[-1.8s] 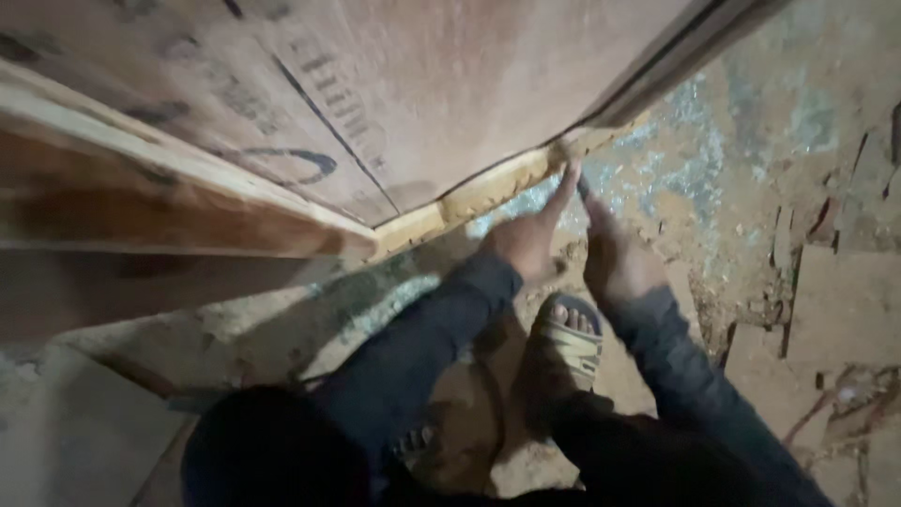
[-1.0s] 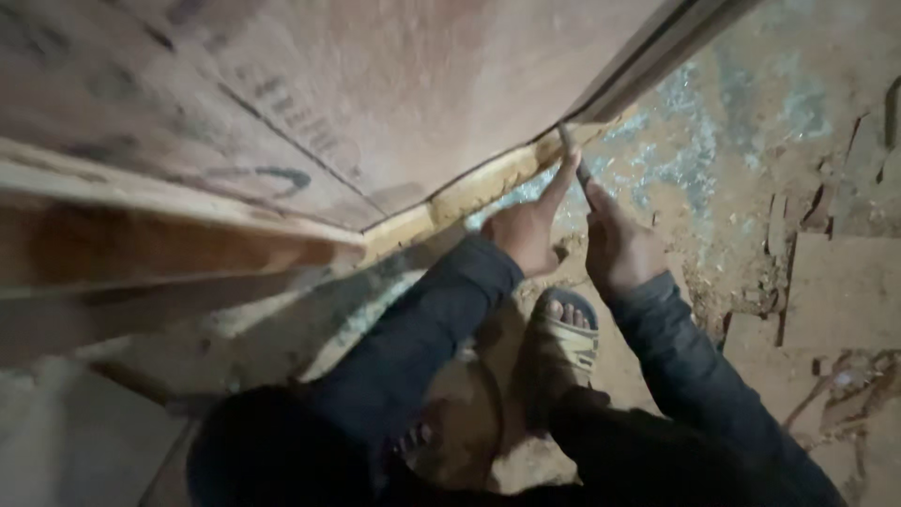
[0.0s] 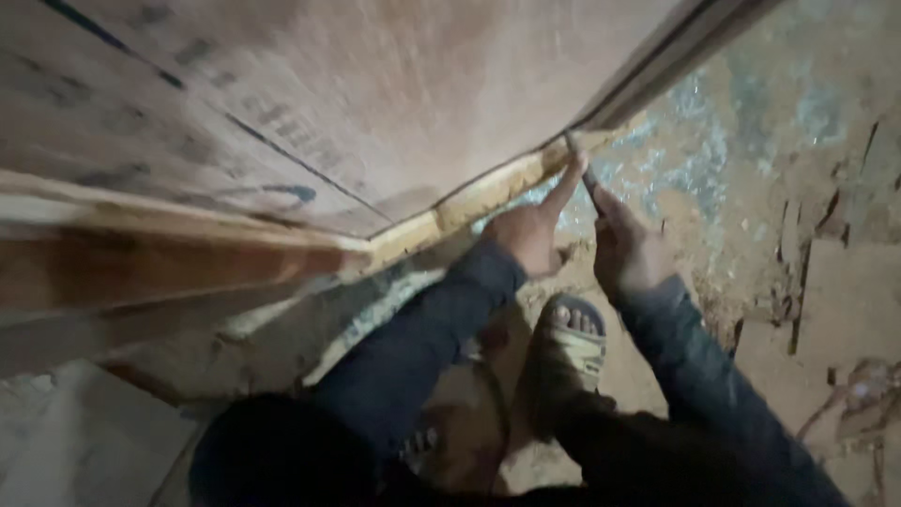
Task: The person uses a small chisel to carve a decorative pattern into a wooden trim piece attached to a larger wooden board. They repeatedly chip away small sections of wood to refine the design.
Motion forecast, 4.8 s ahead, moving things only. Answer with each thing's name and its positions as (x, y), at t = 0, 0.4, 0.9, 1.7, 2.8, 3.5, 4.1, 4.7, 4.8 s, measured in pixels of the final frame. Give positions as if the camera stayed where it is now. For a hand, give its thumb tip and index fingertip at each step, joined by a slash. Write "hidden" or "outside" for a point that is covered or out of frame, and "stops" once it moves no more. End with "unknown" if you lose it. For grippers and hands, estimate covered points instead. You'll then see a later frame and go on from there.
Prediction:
small metal chisel: (587, 175) (590, 174) (590, 193) (597, 195) (619, 170) (639, 181) (639, 157) (640, 170) (630, 180)
left hand: (554, 266)/(577, 164) (556, 267)/(577, 166) (567, 273)/(576, 167) (565, 266)/(589, 166) (590, 252)/(605, 142) (619, 270)/(616, 160) (619, 254)/(618, 137) (614, 259)/(618, 148) (621, 265)/(609, 161)
right hand: (604, 227)/(603, 198) (606, 230)/(603, 200) (607, 239)/(603, 207) (612, 237)/(609, 204) (640, 208)/(633, 179) (667, 227)/(661, 191) (666, 209)/(650, 167) (659, 222)/(653, 181) (650, 223)/(636, 186)

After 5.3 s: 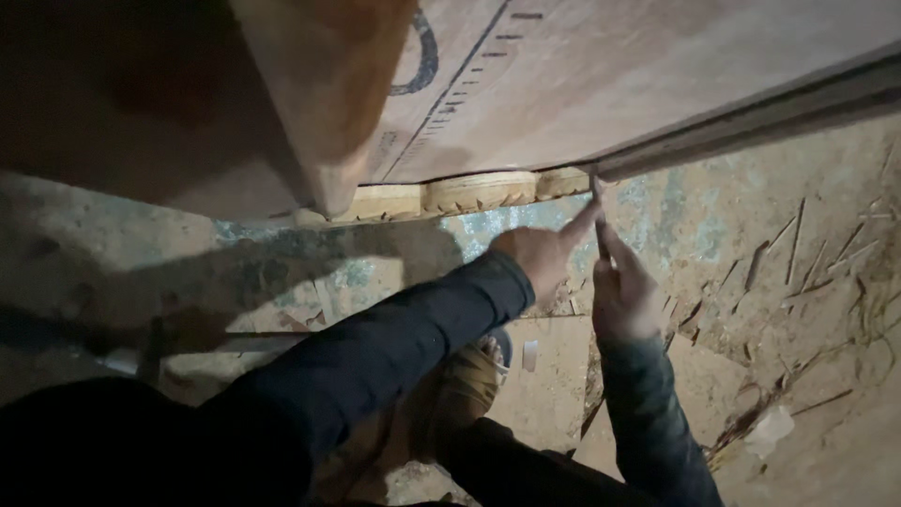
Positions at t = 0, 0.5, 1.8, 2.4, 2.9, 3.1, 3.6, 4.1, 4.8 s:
small metal chisel: (600, 221) (603, 225) (600, 217) (603, 217) (623, 214) (620, 215) (612, 210) (601, 207) (581, 206)
left hand: (554, 265)/(594, 191) (541, 275)/(600, 202) (542, 267)/(596, 189) (549, 263)/(597, 193) (572, 266)/(609, 192) (545, 269)/(575, 210) (561, 261)/(620, 190) (552, 266)/(601, 190) (547, 272)/(595, 188)
right hand: (606, 263)/(611, 230) (609, 272)/(615, 241) (604, 262)/(606, 228) (611, 260)/(615, 232) (640, 257)/(639, 227) (643, 256)/(641, 229) (631, 249)/(625, 217) (624, 246)/(609, 212) (612, 257)/(598, 219)

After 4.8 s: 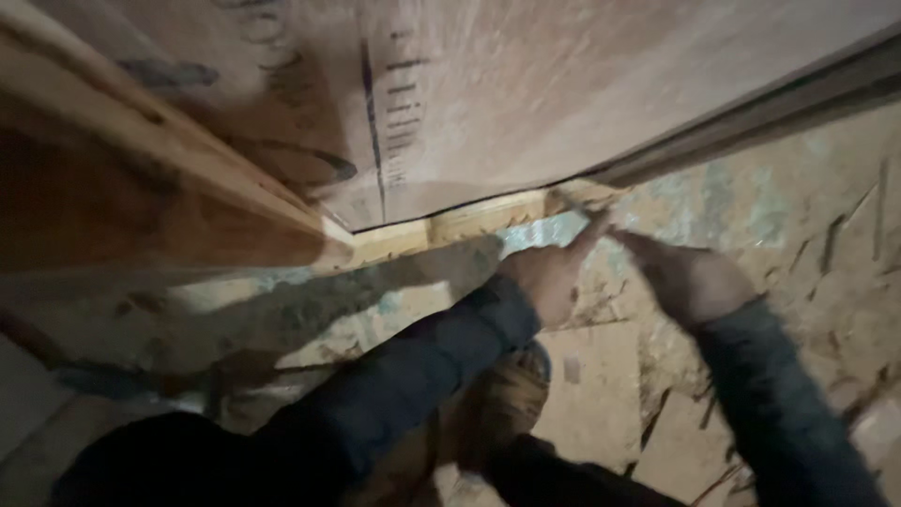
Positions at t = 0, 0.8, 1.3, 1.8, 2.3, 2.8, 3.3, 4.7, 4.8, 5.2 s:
small metal chisel: (594, 217) (580, 225) (605, 227) (621, 230) (593, 224) (566, 235) (556, 242) (555, 236) (556, 232) (556, 244)
left hand: (568, 288)/(605, 198) (557, 294)/(590, 205) (559, 289)/(610, 209) (573, 300)/(619, 216) (552, 286)/(599, 208) (530, 294)/(567, 217) (523, 308)/(551, 228) (534, 328)/(546, 222) (534, 324)/(550, 222) (530, 331)/(550, 234)
right hand: (634, 267)/(614, 228) (612, 279)/(596, 239) (634, 273)/(618, 239) (643, 272)/(635, 237) (617, 273)/(609, 241) (577, 283)/(574, 252) (559, 296)/(561, 267) (560, 291)/(561, 255) (554, 286)/(556, 249) (558, 299)/(558, 262)

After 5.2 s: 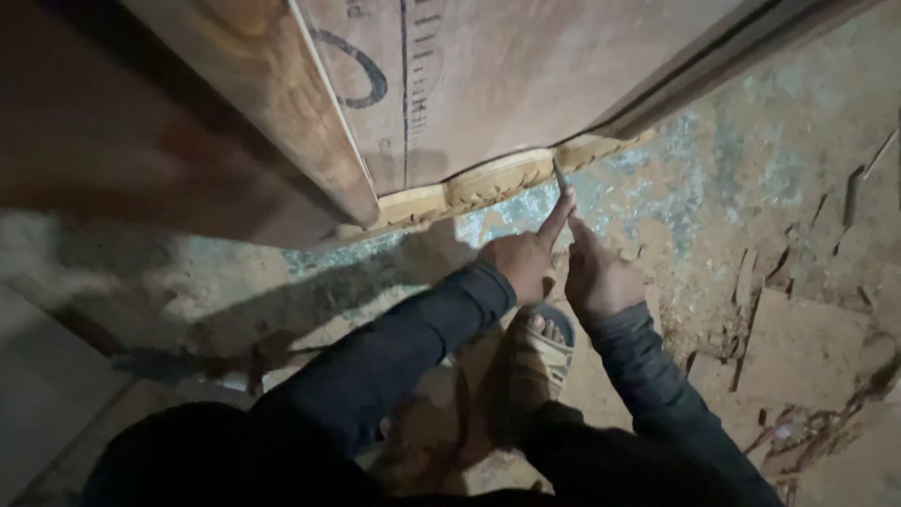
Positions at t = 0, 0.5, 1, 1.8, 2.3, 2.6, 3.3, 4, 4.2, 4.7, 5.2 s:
small metal chisel: (567, 201) (567, 195) (567, 194) (567, 201) (567, 202) (568, 192) (565, 195) (577, 193) (576, 179) (581, 194) (591, 181)
left hand: (548, 289)/(562, 192) (553, 274)/(561, 179) (547, 274)/(560, 182) (555, 281)/(558, 183) (557, 288)/(559, 193) (561, 265)/(557, 171) (556, 277)/(557, 176) (573, 272)/(591, 162) (575, 280)/(587, 160) (556, 270)/(578, 177) (554, 259)/(582, 172)
right hand: (573, 253)/(571, 218) (576, 246)/(574, 211) (570, 245)/(571, 210) (574, 247)/(575, 216) (576, 255)/(574, 222) (576, 238)/(575, 205) (571, 245)/(569, 206) (568, 233)/(574, 181) (569, 220)/(569, 174) (597, 235)/(592, 201) (598, 230)/(593, 196)

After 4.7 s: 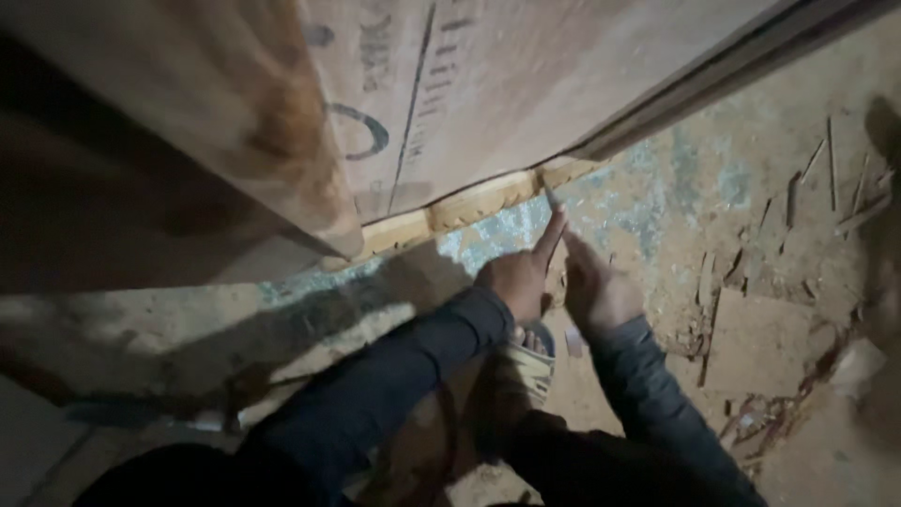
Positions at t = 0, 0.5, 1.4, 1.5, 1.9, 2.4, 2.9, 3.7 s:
small metal chisel: (559, 217) (568, 204) (574, 200) (573, 207) (571, 214) (570, 204) (568, 205) (571, 213)

